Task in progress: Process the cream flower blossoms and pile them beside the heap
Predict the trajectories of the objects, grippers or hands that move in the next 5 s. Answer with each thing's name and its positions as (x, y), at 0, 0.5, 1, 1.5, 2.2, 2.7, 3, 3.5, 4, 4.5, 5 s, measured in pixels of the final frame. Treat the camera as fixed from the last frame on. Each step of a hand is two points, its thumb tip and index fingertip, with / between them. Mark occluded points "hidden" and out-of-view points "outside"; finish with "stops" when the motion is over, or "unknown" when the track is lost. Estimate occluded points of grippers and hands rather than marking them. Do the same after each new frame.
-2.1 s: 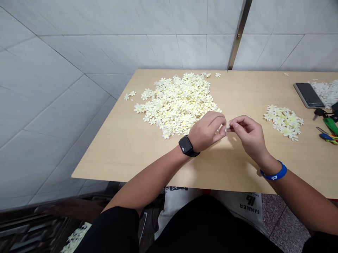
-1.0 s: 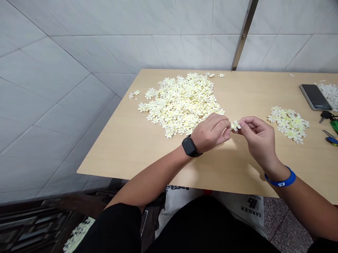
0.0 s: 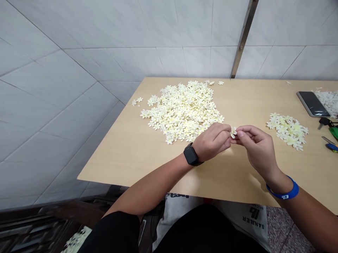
cream flower blossom: (233, 132) (235, 134) (234, 136) (234, 132) (231, 132) (277, 116) hidden hidden hidden hidden hidden
left hand: (230, 137)/(231, 141) (230, 139)/(233, 141) (232, 140)/(236, 137) (230, 138)/(234, 137) (229, 132)/(228, 133) (224, 132)/(225, 132) (231, 138)/(232, 139) (262, 128)/(264, 129) (291, 119)/(282, 112) (223, 129)/(224, 122) (217, 127)/(217, 119)
right hand: (236, 132)/(236, 133) (235, 130)/(237, 133) (235, 133)/(237, 134) (234, 133)/(235, 132) (234, 129)/(234, 128) (279, 113)/(277, 115) (296, 126)/(293, 124) (281, 124)/(280, 120) (293, 119)/(285, 116) (240, 122)/(235, 119) (218, 127)/(214, 121)

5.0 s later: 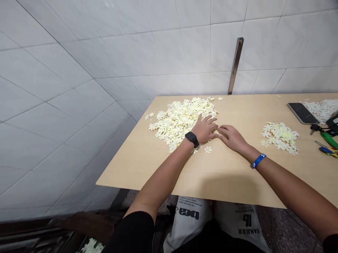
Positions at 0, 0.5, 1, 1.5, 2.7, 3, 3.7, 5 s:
cream flower blossom: hidden (221, 136) (224, 133) stops
left hand: (218, 136)/(218, 128) (222, 138)/(221, 137) (223, 131)/(221, 136) (227, 132)/(227, 130) (228, 136)/(223, 135) (228, 133)/(224, 134) (229, 135)/(224, 131) (226, 135)/(224, 135)
right hand: (220, 136)/(216, 131) (223, 134)/(222, 137) (225, 132)/(225, 134) (230, 133)/(227, 135) (230, 135)/(228, 136) (228, 132)/(229, 128) (230, 134)/(227, 136) (225, 133)/(227, 133)

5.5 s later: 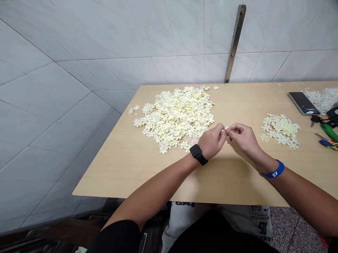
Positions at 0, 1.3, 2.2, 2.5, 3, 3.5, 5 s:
left hand: (225, 132)/(224, 134) (223, 132)/(222, 136) (227, 134)/(224, 135) (225, 129)/(222, 131) (225, 133)/(232, 132) (227, 136)/(226, 136) (229, 132)/(227, 132)

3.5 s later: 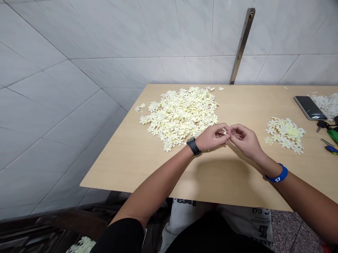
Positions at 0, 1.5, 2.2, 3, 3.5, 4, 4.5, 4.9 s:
left hand: (230, 137)/(229, 137) (233, 133)/(231, 133) (228, 130)/(228, 129) (232, 127)/(227, 133) (230, 129)/(227, 136) (229, 132)/(230, 131) (229, 131)/(233, 130) (226, 127)/(226, 127)

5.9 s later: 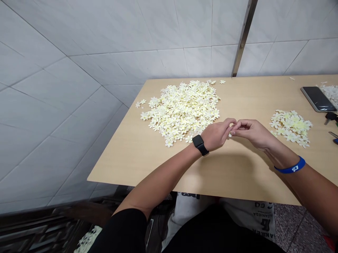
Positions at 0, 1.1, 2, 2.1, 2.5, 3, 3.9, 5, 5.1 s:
left hand: (232, 128)/(235, 125) (232, 121)/(229, 126) (236, 130)/(231, 127) (236, 130)/(232, 128) (233, 126)/(233, 126) (234, 129)/(232, 130) (234, 131)/(231, 129) (227, 127)/(232, 127) (230, 128)/(235, 126)
right hand: (229, 132)/(233, 133) (231, 124)/(234, 125) (231, 127)/(234, 128) (230, 126)/(234, 128) (233, 124)/(235, 126) (231, 128)/(233, 129) (230, 126)/(232, 128) (232, 127)/(234, 129) (233, 126)/(237, 128)

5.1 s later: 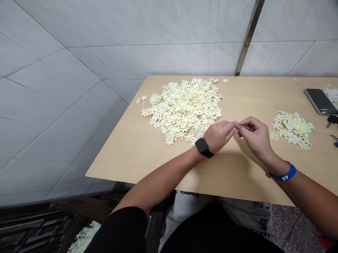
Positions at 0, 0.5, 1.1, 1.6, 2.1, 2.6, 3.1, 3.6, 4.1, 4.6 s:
cream flower blossom: (236, 126) (232, 124) (229, 121) (228, 120) (232, 124) (228, 123) (231, 123) stops
left hand: (232, 128)/(237, 126) (229, 123)/(233, 120) (230, 123)/(231, 121) (230, 122)/(230, 121) (232, 125)/(235, 125) (234, 124)/(231, 126) (234, 122)/(234, 122) stops
right hand: (236, 126)/(239, 128) (233, 125)/(236, 126) (234, 124)/(232, 120) (235, 126)/(231, 120) (236, 124)/(235, 123) (233, 131)/(226, 128) (235, 127)/(227, 120) (232, 125)/(232, 125) stops

